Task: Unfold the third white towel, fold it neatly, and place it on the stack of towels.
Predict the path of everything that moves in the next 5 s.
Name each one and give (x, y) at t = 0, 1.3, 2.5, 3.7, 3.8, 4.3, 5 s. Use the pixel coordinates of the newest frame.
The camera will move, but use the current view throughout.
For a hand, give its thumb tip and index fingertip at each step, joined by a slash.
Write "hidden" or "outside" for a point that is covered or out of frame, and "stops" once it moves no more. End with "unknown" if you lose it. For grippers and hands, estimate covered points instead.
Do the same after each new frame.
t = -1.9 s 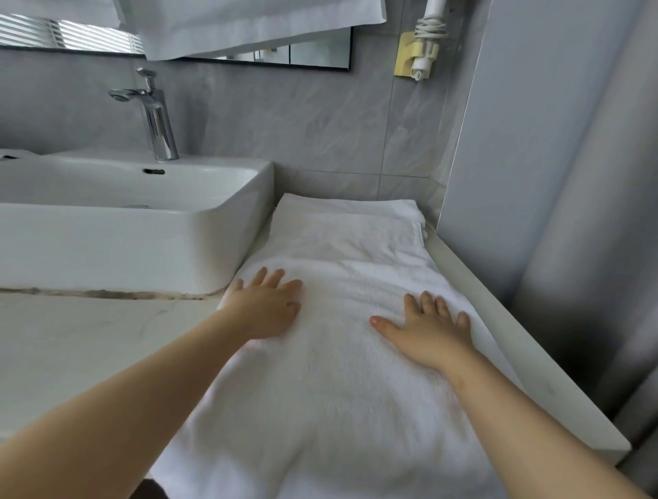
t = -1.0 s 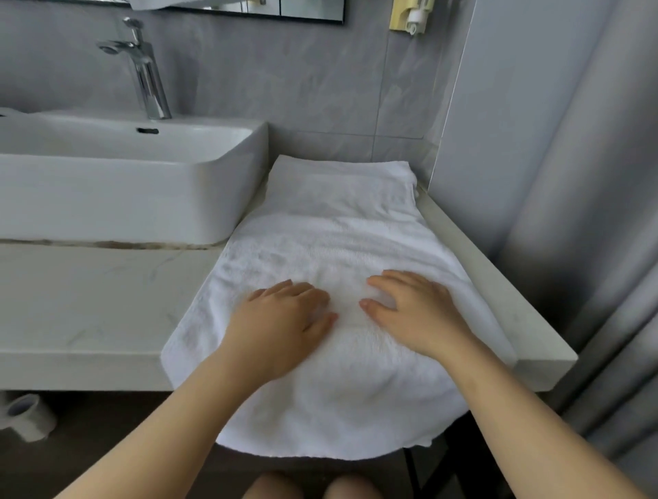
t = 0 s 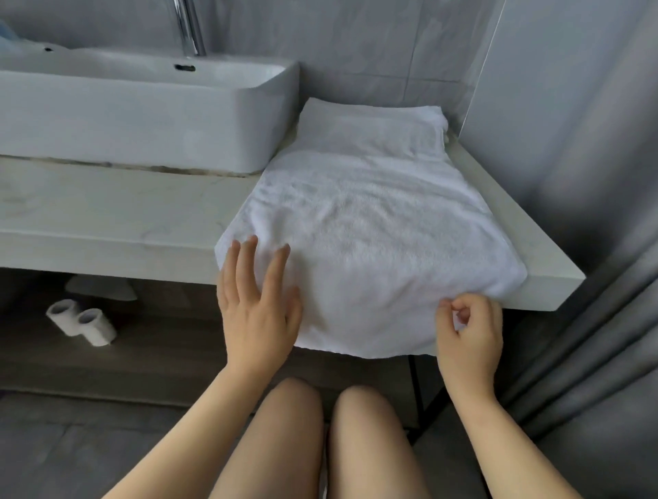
plain white towel: (370, 242) (363, 269) (370, 190) (368, 230) (371, 234) (383, 219) (366, 226)
left hand: (291, 283)/(278, 246) (275, 324)/(263, 307) (240, 141)/(260, 143) (308, 178)/(290, 163) (303, 170)/(302, 172) (307, 102)/(298, 105) (303, 136)/(299, 135)
right hand: (444, 299)/(449, 311) (432, 363)/(434, 354) (509, 166)/(489, 160) (462, 191)/(466, 172) (462, 180)/(476, 163) (494, 119)/(501, 122) (441, 150)/(440, 154)

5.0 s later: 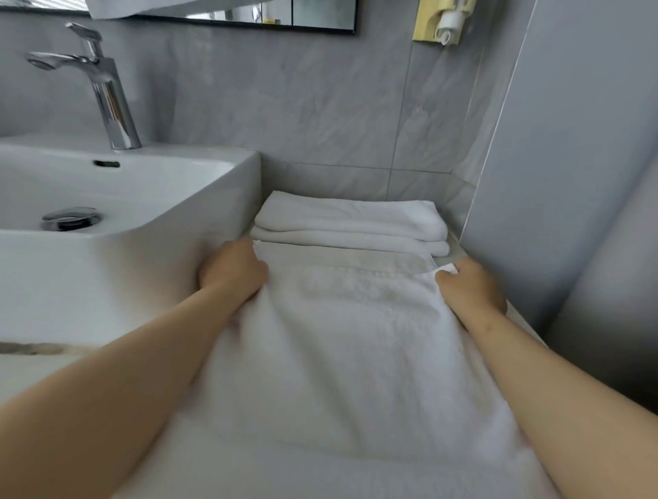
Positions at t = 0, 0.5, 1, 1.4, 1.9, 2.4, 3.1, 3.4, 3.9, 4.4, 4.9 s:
plain white towel: (344, 376) (344, 382) (364, 450) (370, 364) (359, 394) (356, 382) (352, 392) (352, 398) (362, 406) (364, 437) (362, 408)
left hand: (251, 255)/(248, 251) (251, 260)/(251, 260) (235, 254)/(232, 257) (179, 115)/(185, 125) (235, 234)/(235, 236) (250, 260)/(244, 231) (247, 257)/(244, 231) (225, 261)/(242, 253) (226, 305)/(225, 280) (172, 382)/(161, 343) (159, 379)/(146, 358)
right hand: (444, 273)/(443, 277) (432, 271)/(431, 269) (494, 280)/(490, 278) (593, 136)/(582, 137) (477, 242)/(475, 247) (447, 262)/(452, 266) (468, 265)/(464, 276) (473, 269)/(479, 282) (479, 311)/(490, 323) (551, 423)/(558, 429) (572, 418)/(582, 417)

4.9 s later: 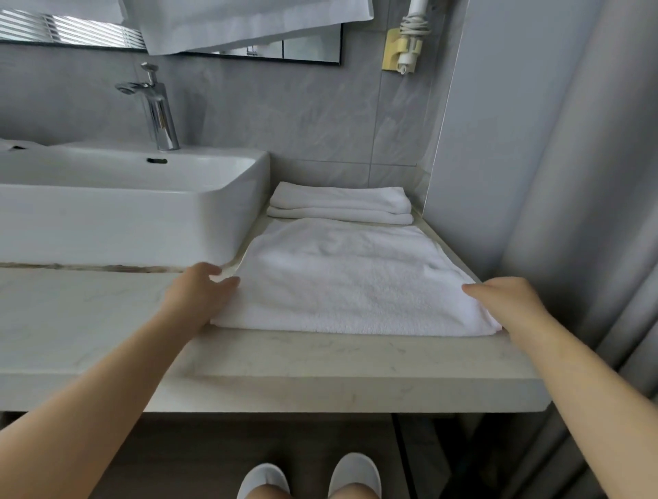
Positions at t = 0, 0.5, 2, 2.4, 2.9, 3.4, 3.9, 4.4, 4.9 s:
plain white towel: (352, 280) (355, 283) (348, 300) (348, 300) (344, 293) (342, 285) (346, 279) (347, 280) (354, 292)
left hand: (235, 276)/(222, 270) (228, 284)/(225, 312) (319, 274)/(311, 290) (335, 256)/(325, 253) (330, 249)/(320, 234) (321, 237)/(300, 225) (323, 254)/(321, 244) (300, 294)/(290, 265) (282, 347)/(278, 287)
right hand: (466, 288)/(478, 295) (482, 298)/(488, 317) (377, 284)/(398, 305) (366, 251)/(372, 265) (345, 249)/(352, 236) (372, 235)/(397, 229) (336, 257)/(340, 241) (395, 304)/(416, 278) (425, 342)/(433, 294)

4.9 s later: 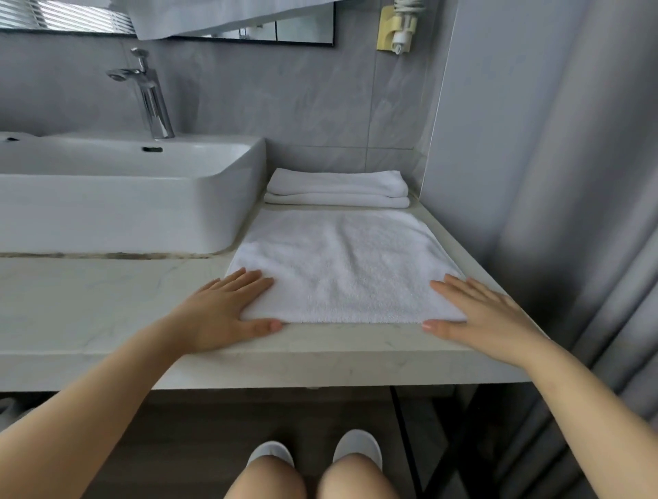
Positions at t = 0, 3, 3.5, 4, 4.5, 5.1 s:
plain white towel: (347, 268) (338, 249) (339, 270) (342, 270) (343, 248) (348, 255)
left hand: (281, 323)/(276, 269) (255, 237)/(236, 249) (243, 263)/(228, 273) (257, 236)/(246, 238) (257, 199)/(259, 204) (261, 217)/(258, 216)
right hand: (419, 318)/(428, 273) (429, 241)/(438, 253) (442, 275)/(452, 286) (429, 236)/(448, 250) (445, 209)/(439, 213) (439, 233)/(443, 232)

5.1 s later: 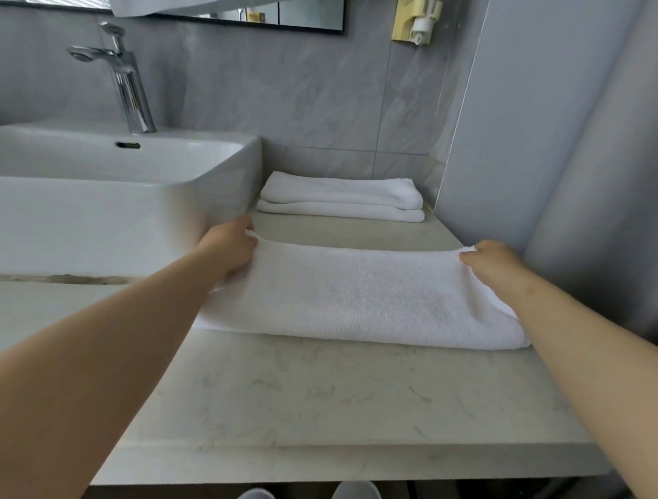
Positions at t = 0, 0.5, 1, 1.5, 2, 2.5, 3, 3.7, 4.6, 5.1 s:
plain white towel: (360, 294) (359, 298) (355, 301) (355, 301) (350, 297) (358, 295) (355, 297) (358, 218) (344, 177) (345, 188)
left hand: (251, 232)/(247, 230) (248, 241)/(250, 242) (316, 246)/(314, 248) (309, 241)/(313, 241) (313, 265)/(301, 246) (270, 266)/(260, 251) (245, 287)/(206, 285) (266, 178)/(255, 179) (278, 149)/(270, 150) (276, 171)/(269, 165)
right hand: (466, 258)/(472, 259) (453, 261)/(460, 264) (388, 250)/(384, 259) (394, 247)/(392, 253) (370, 270)/(382, 251) (455, 275)/(465, 274) (469, 306)/(497, 300) (449, 207)/(458, 214) (403, 159)/(411, 165) (414, 182)/(416, 177)

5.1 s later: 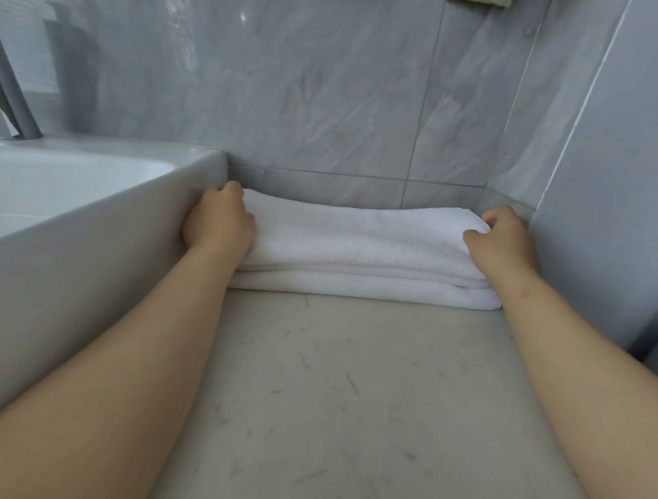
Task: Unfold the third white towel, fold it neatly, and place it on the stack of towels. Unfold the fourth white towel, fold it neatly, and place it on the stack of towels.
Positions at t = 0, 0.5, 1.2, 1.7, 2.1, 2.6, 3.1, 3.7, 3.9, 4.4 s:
left hand: (244, 209)/(234, 197) (242, 235)/(244, 219) unknown
right hand: (476, 234)/(478, 223) (460, 258)/(468, 238) unknown

